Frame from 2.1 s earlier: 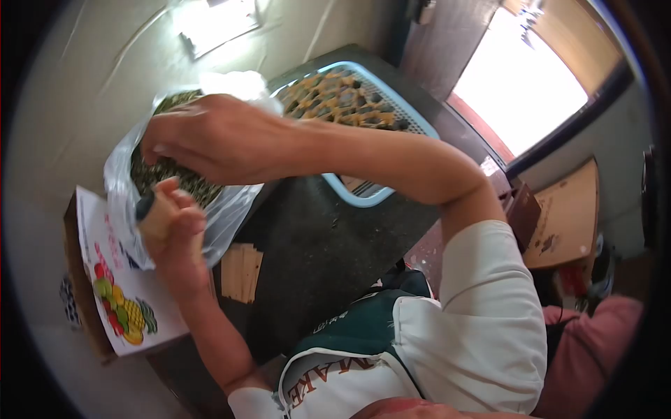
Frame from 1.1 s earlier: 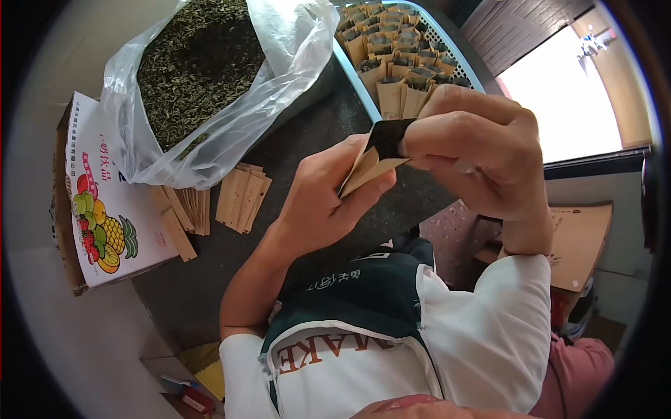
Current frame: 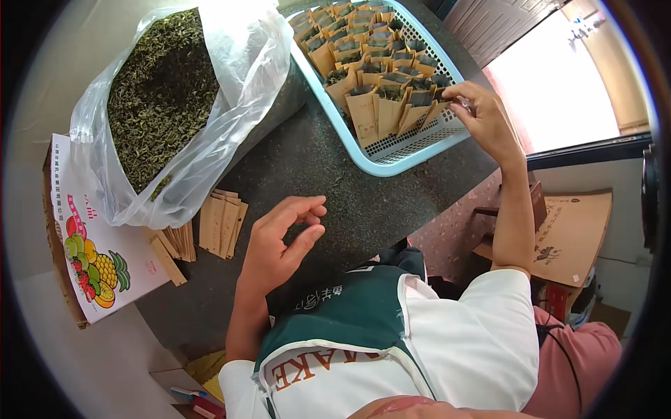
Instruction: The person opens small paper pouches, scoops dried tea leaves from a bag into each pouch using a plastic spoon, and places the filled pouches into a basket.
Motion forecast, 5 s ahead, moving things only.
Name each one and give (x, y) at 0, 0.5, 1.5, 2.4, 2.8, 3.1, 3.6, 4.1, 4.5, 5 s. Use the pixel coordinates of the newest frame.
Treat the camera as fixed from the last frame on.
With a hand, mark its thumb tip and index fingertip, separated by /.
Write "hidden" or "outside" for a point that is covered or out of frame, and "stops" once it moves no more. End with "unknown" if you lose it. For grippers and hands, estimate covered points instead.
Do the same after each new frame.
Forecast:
clear plastic spoon: (476, 200) (469, 191) (291, 215) (252, 240) (246, 254) (259, 249) (272, 243) (256, 249) (125, 130) (134, 85)
small brown paper pouch: (214, 223) (215, 223) (216, 234) (236, 255) (252, 259) (251, 263) (258, 263) (241, 260) (144, 158) (143, 136)
left hand: (320, 228)/(321, 201) (228, 238)/(206, 222) (207, 251)/(202, 251) (221, 266)/(206, 274) (270, 289)/(226, 240) (263, 286)/(229, 251) (272, 284)/(236, 254) (253, 277)/(212, 251) (144, 170)/(115, 155) (146, 139)/(121, 131)
right hand: (451, 106)/(447, 98) (478, 138)/(449, 146) (324, 164)/(300, 190) (260, 221)/(267, 231) (248, 246)/(245, 247) (256, 223)/(261, 239) (259, 247)/(267, 246) (250, 240)/(255, 243) (112, 97)/(134, 111) (130, 45)/(147, 59)

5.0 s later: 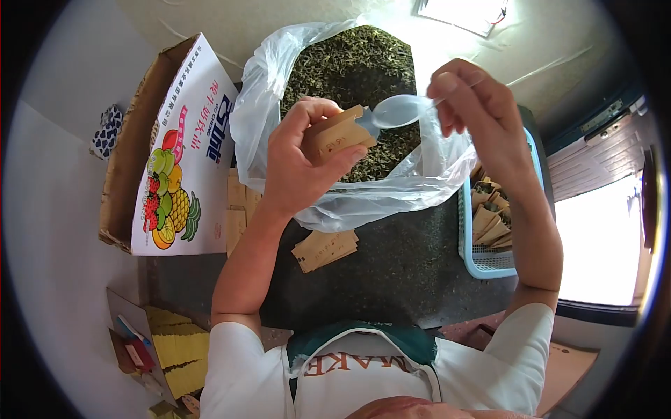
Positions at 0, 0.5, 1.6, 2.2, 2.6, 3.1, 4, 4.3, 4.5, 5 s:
clear plastic spoon: (411, 108) hidden (368, 110) (385, 72) (383, 74) (381, 76) (374, 83) (373, 93) (383, 99) (379, 72)
small brown paper pouch: (342, 134) (330, 136) (345, 127) (335, 121) (330, 122) (325, 120) (341, 117) (343, 116) (341, 113) (341, 110)
left hand: (364, 149)/(342, 119) (349, 153)/(324, 118) (370, 139)/(345, 115) (359, 133)/(334, 109) (355, 138)/(326, 109) (352, 132)/(324, 108) (368, 124)/(342, 102) (371, 124)/(346, 101) (372, 117)/(345, 97) (364, 113)/(345, 90)
right hand: (443, 81)/(433, 99) (352, 114)/(352, 117) (372, 98)/(374, 103) (408, 65)/(403, 61) (347, 102)/(344, 103) (402, 51)/(393, 66) (394, 72)/(385, 64) (387, 87)/(382, 80) (368, 106)/(370, 100) (411, 90)/(395, 70)

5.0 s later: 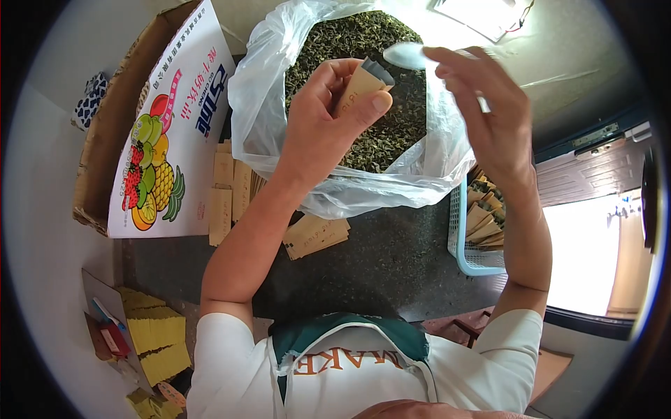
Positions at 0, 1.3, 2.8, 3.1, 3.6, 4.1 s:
clear plastic spoon: (413, 57) hidden (504, 311) hidden hidden hidden
small brown paper pouch: (362, 89) (417, 272) (467, 285) (498, 247) (484, 234) (481, 238)
left hand: (390, 96)/(366, 70) (436, 294)/(459, 260) (445, 297)/(468, 274) (431, 287)/(454, 265) (423, 287)/(442, 271) (421, 287)/(439, 274)
right hand: (443, 80)/(432, 58) (452, 306)/(462, 286) (488, 303)/(497, 296) (508, 257)/(513, 255) (497, 241)/(499, 238) (517, 254)/(521, 245)

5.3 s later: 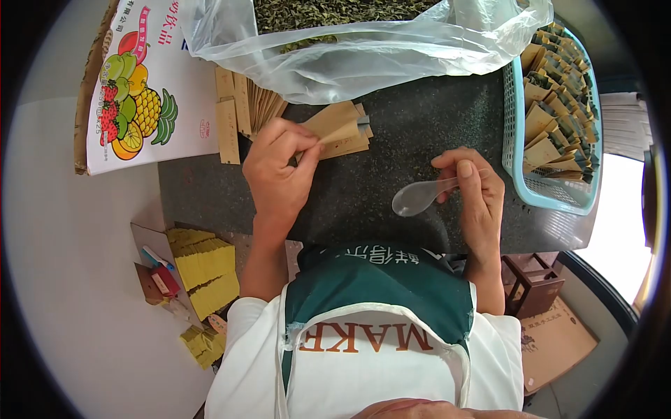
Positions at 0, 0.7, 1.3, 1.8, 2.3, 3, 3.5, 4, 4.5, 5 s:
clear plastic spoon: (428, 193) (427, 191) (426, 189) (424, 185) (427, 190) (420, 204) (421, 217) (427, 207) (447, 206) (449, 223)
small brown paper pouch: (333, 128) (399, 175) (387, 188) (391, 197) (382, 196) (381, 209) (383, 215) (386, 204) (395, 202) (395, 225)
left hand: (315, 144)/(310, 145) (375, 190)/(376, 187) (379, 191)/(396, 158) (399, 221)/(396, 173) (395, 223)/(387, 174) (404, 238)/(398, 192) (402, 241)/(396, 200) (397, 227)/(386, 178) (409, 228)/(401, 179) (412, 256)/(405, 206)
right hand: (463, 160)/(436, 165) (443, 168)/(433, 173) (446, 166)/(428, 185) (435, 183)/(424, 185) (420, 189)/(419, 182) (446, 179)/(428, 187) (422, 212)/(416, 210) (414, 203)/(418, 192) (434, 197)/(441, 190) (472, 198)/(458, 203)

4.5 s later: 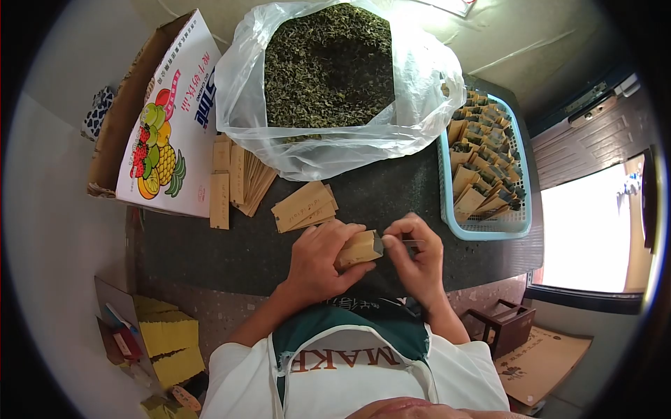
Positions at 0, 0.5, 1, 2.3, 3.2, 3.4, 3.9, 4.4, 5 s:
clear plastic spoon: (396, 243) (399, 251) (413, 161) hidden (355, 53) (353, 53) (352, 34) (324, 52) (343, 44)
small brown paper pouch: (360, 248) (361, 261) (363, 165) (295, 82) (311, 72) (324, 73) (300, 63) (286, 71) (316, 61)
left hand: (371, 265)/(363, 229) (377, 280)/(368, 241) (384, 188)/(371, 136) (316, 93)/(300, 62) (330, 81)/(310, 56) (343, 83)/(324, 59) (319, 69)/(300, 52) (305, 77)/(284, 55) (336, 69)/(313, 46)
right hand: (386, 239)/(390, 233) (411, 231)/(403, 237) (430, 145)/(421, 153) (327, 67)/(331, 78) (369, 22)/(363, 46) (346, 40)/(347, 55) (363, 18)/(364, 23) (332, 34)/(330, 48) (341, 26)/(339, 43)

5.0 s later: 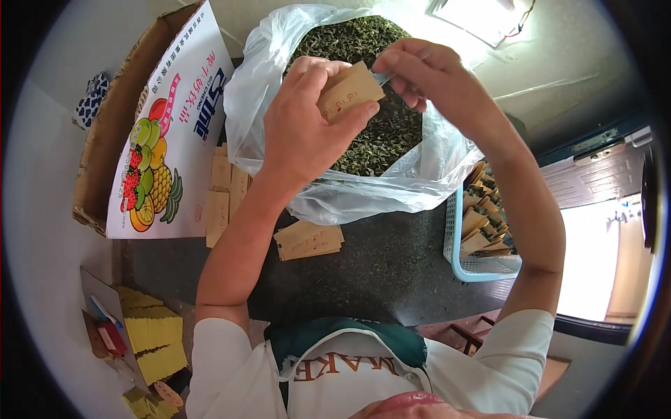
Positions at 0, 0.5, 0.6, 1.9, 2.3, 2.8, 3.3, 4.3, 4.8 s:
clear plastic spoon: (385, 78) (410, 56) (405, 64) (435, 121) hidden hidden hidden (416, 302) (421, 318)
small brown paper pouch: (349, 92) (343, 90) (346, 90) (367, 171) (414, 274) (507, 286) (487, 254) stops
small brown paper pouch: (307, 239) (307, 239) (307, 239) (307, 239) (307, 239) (307, 239) (307, 239) (315, 225) (312, 231)
left hand: (372, 107)/(348, 72) (368, 104)/(343, 76) (372, 104)/(347, 76) (345, 224)/(401, 153) (428, 309)/(449, 267) (431, 310)/(450, 292) (411, 304)/(426, 289) (313, 250)/(309, 244) (308, 247)/(298, 251)
right hand: (388, 56)/(378, 74) (436, 53)/(428, 45) (428, 61)/(419, 55) (487, 125)/(469, 111) (442, 305)/(448, 300) (517, 308)/(523, 305) (500, 264)/(501, 253) (449, 274)/(424, 274) (442, 296)/(422, 294)

